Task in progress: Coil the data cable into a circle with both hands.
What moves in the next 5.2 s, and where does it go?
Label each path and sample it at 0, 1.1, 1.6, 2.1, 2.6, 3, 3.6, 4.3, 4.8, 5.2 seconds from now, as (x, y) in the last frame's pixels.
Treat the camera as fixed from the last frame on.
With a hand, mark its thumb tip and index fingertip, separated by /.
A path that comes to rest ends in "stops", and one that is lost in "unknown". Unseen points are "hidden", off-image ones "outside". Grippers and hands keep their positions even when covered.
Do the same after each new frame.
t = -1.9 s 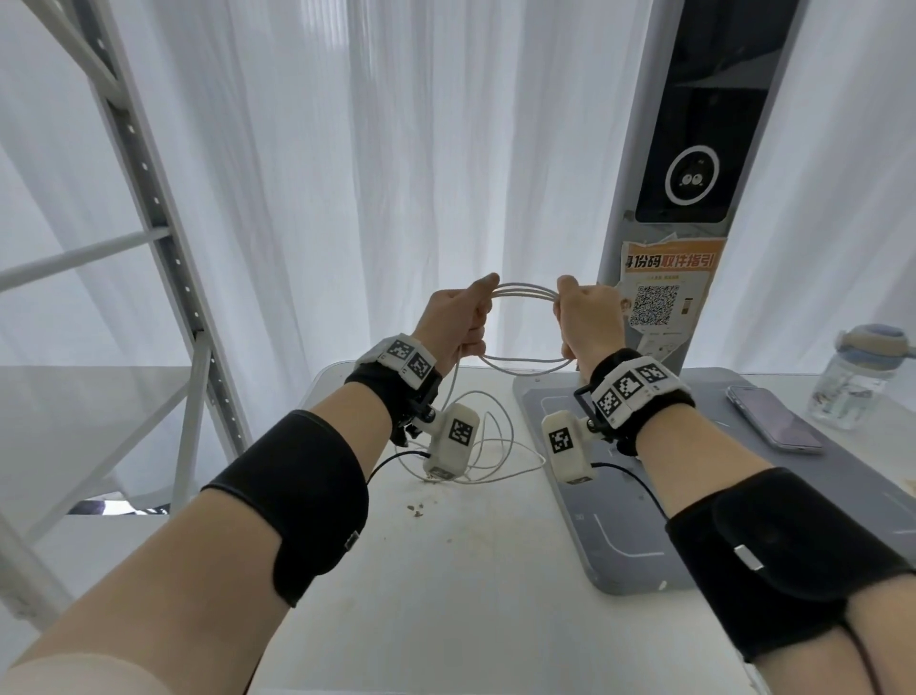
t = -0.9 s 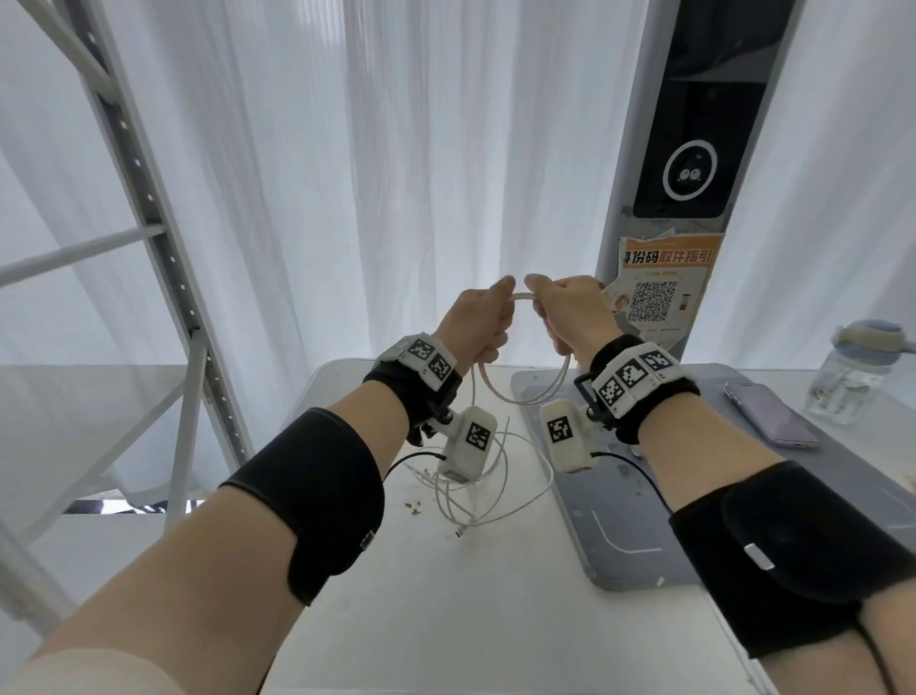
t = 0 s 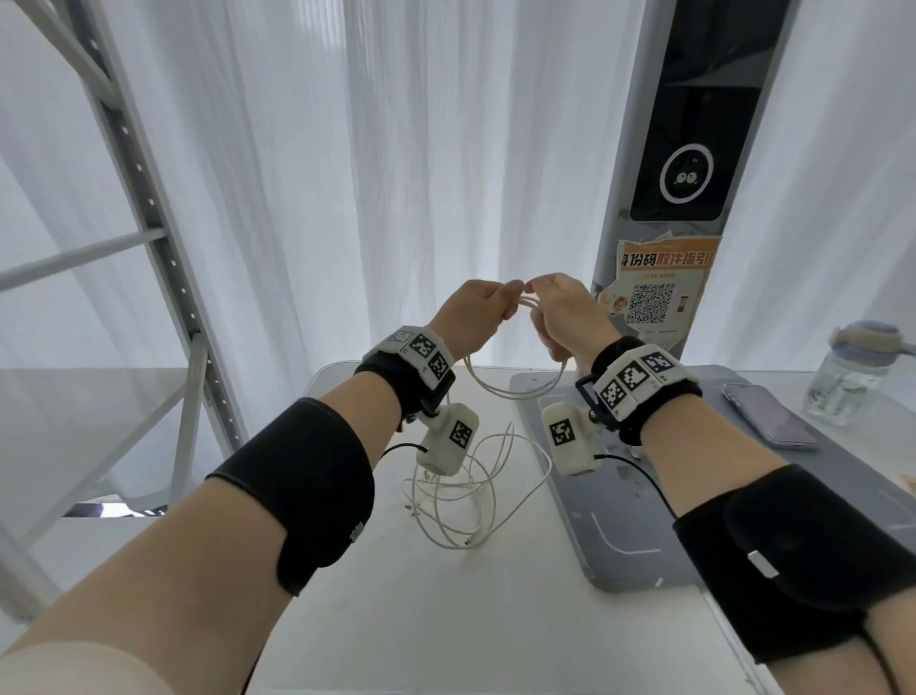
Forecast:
white data cable: (507, 393) (471, 351) (477, 337) (477, 357) (485, 384) (486, 392) (486, 387) (503, 364) stops
left hand: (519, 283)/(501, 319) (431, 262)/(442, 283) (430, 253)/(441, 272) (438, 263)/(443, 290) (468, 289)/(460, 318) (479, 301)/(467, 331) (486, 319)/(471, 351) (493, 344)/(478, 374) (493, 360)/(475, 382) (480, 343)/(475, 359)
right hand: (542, 279)/(527, 292) (541, 285)/(530, 310) (459, 367)/(463, 387) (501, 363)/(512, 381) (526, 373)/(523, 379) (530, 340)/(515, 369) (532, 366)/(521, 372) (547, 359)/(534, 349) (548, 351)/(539, 340) (539, 351)/(547, 343)

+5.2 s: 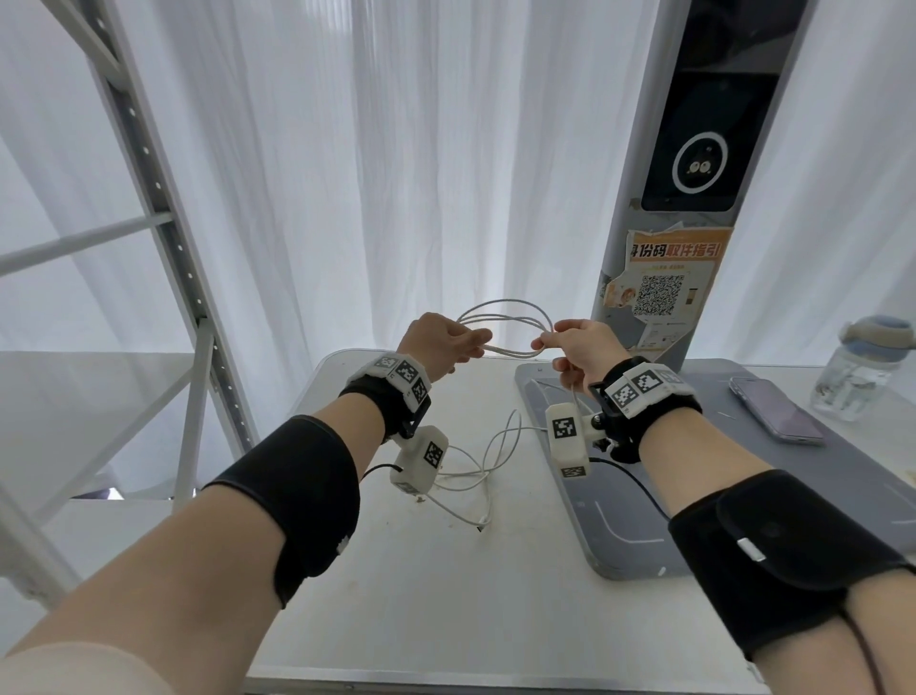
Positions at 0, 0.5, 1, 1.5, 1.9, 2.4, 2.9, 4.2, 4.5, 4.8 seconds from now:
white data cable: (507, 351) (502, 359) (515, 390) (521, 390) (519, 364) (526, 367) (502, 349) (523, 364) (522, 374) (511, 370)
left hand: (488, 331)/(482, 347) (460, 318)/(463, 314) (482, 319)/(492, 336) (502, 299)/(482, 327) (475, 286)/(471, 317) (491, 304)/(494, 324) (450, 285)/(466, 299) (480, 283)/(485, 305) (483, 291)/(487, 313) (463, 294)/(473, 312)
right hand: (546, 340)/(555, 332) (524, 355)/(526, 348) (535, 333)/(535, 326) (552, 278)/(562, 311) (554, 265)/(564, 300) (559, 263)/(576, 296) (534, 284)/(530, 299) (576, 256)/(555, 308) (545, 269)/(545, 296) (525, 293)/(525, 298)

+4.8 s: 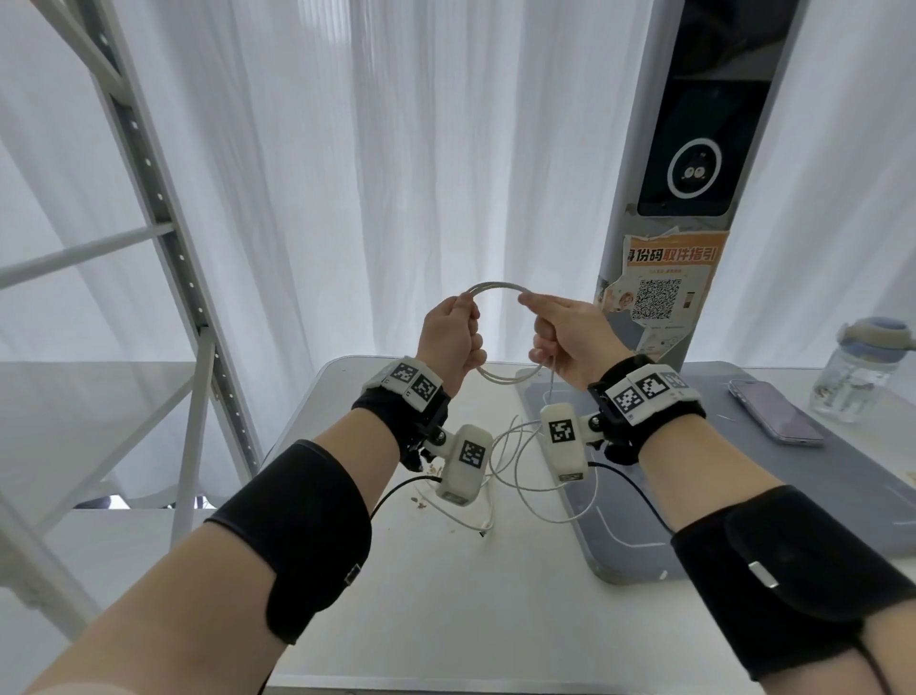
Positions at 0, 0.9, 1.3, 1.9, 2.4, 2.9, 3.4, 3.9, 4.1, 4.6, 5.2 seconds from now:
white data cable: (510, 375) (511, 345) (509, 349) (494, 354) (496, 371) (499, 393) (494, 370) (492, 362) (497, 371) (507, 389) (513, 403)
left hand: (461, 301)/(471, 319) (486, 314)/(504, 318) (491, 320)/(504, 318) (455, 319)/(477, 320) (466, 309)/(485, 319) (470, 324)/(488, 334) (469, 311)/(488, 324) (472, 308)/(475, 322) (472, 319)/(477, 329) (488, 316)/(496, 337) (501, 329)/(498, 351)
right hand: (523, 299)/(523, 304) (545, 274)/(545, 281) (543, 276)/(535, 280) (528, 294)/(520, 298) (520, 305)/(523, 311) (517, 314)/(505, 334) (489, 344)/(472, 383) (480, 351)/(475, 363) (471, 359)/(473, 369) (471, 359)/(481, 368) (482, 367)/(483, 377)

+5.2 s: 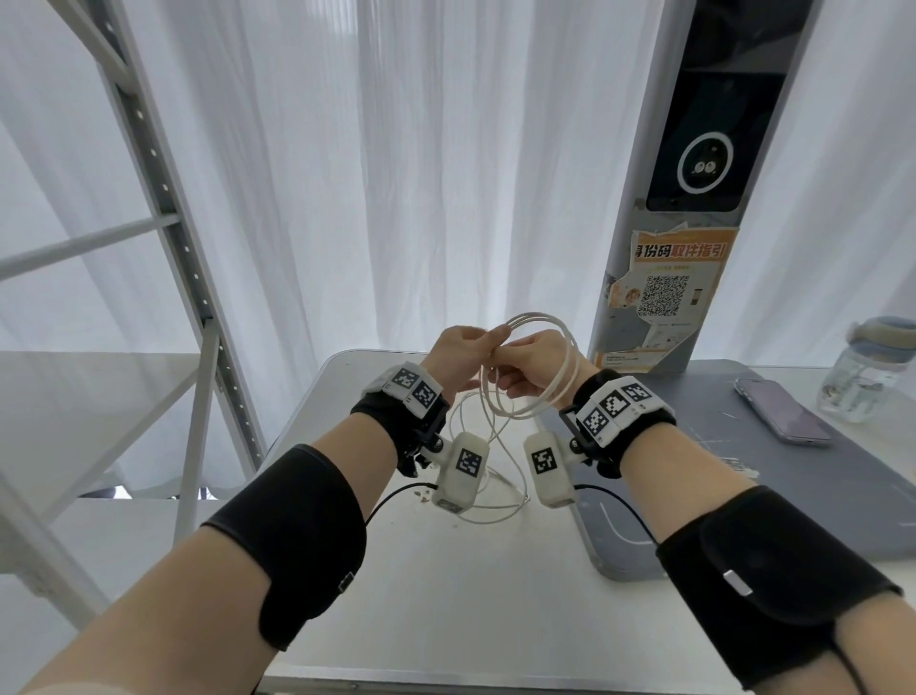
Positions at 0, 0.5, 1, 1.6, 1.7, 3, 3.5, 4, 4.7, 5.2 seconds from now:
white data cable: (518, 398) (514, 397) (497, 413) (501, 425) (499, 424) (489, 368) (494, 373) (496, 378) (498, 367) (507, 361)
left hand: (507, 324)/(504, 346) (495, 334)/(505, 364) (497, 353)/(493, 376) (506, 339)/(496, 367) (497, 335)/(494, 364) (442, 281)/(450, 309) (473, 303)/(475, 328) (482, 296)/(472, 323) (459, 264)/(442, 303) (464, 278)/(443, 310)
right hand: (488, 362)/(489, 372) (484, 364)/(497, 381) (537, 307)/(522, 305) (511, 327)/(527, 380) (513, 327)/(530, 372) (509, 308)/(505, 351) (526, 286)/(537, 324) (516, 286)/(532, 326) (518, 289)/(535, 331) (522, 293)/(553, 334)

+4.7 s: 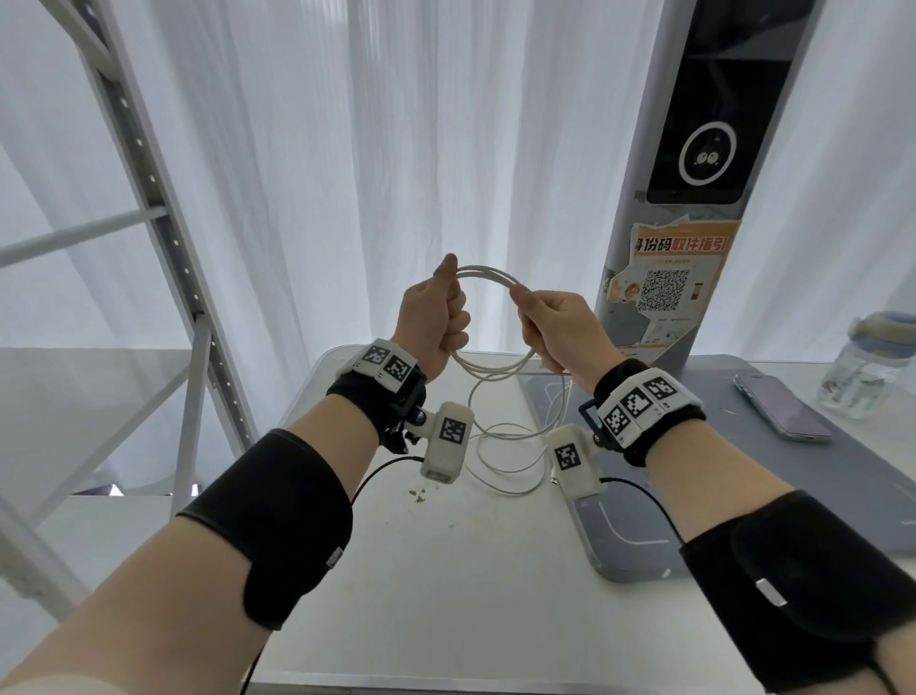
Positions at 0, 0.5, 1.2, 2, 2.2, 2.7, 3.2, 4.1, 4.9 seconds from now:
white data cable: (495, 365) (503, 358) (494, 365) (499, 339) (492, 331) (496, 361) (499, 380) (483, 381) (482, 411)
left hand: (454, 259)/(437, 299) (460, 273)/(437, 306) (441, 273)/(441, 310) (465, 287)/(463, 307) (448, 280)/(451, 304) (460, 295)/(445, 314) (473, 287)/(454, 320) (433, 311)/(439, 341) (440, 366)/(441, 394)
right hand: (515, 284)/(533, 327) (519, 288)/(551, 331) (519, 289)/(524, 323) (524, 295)/(516, 306) (516, 300)/(505, 316) (549, 278)/(535, 297) (529, 291)/(524, 311) (505, 345)/(502, 362) (507, 381)/(506, 399)

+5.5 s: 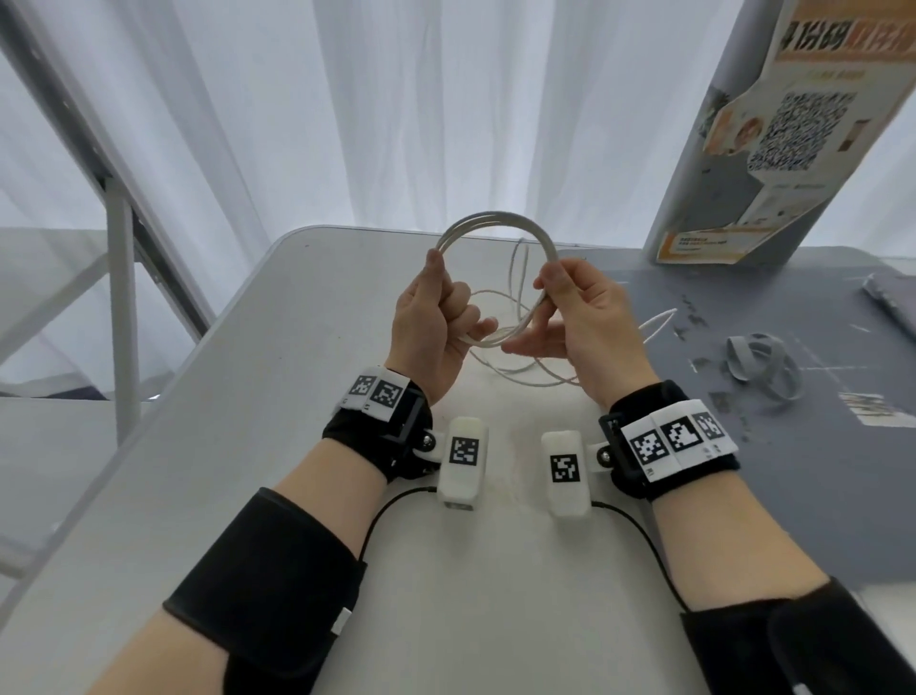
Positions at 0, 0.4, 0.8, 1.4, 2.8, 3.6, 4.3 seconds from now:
white data cable: (504, 308) (502, 304) (505, 308) (510, 307) (522, 275) (557, 150) (631, 182)
left hand: (433, 252)/(437, 298) (439, 256)/(440, 300) (446, 259)/(446, 301) (464, 263)/(455, 304) (486, 247)/(476, 288) (499, 87)/(468, 172) (558, 118)/(560, 205)
right hand: (547, 265)/(537, 289) (545, 263)/(533, 292) (552, 265)/(540, 296) (554, 260)/(538, 281) (582, 230)/(567, 258) (685, 49)/(654, 103) (761, 75)/(748, 129)

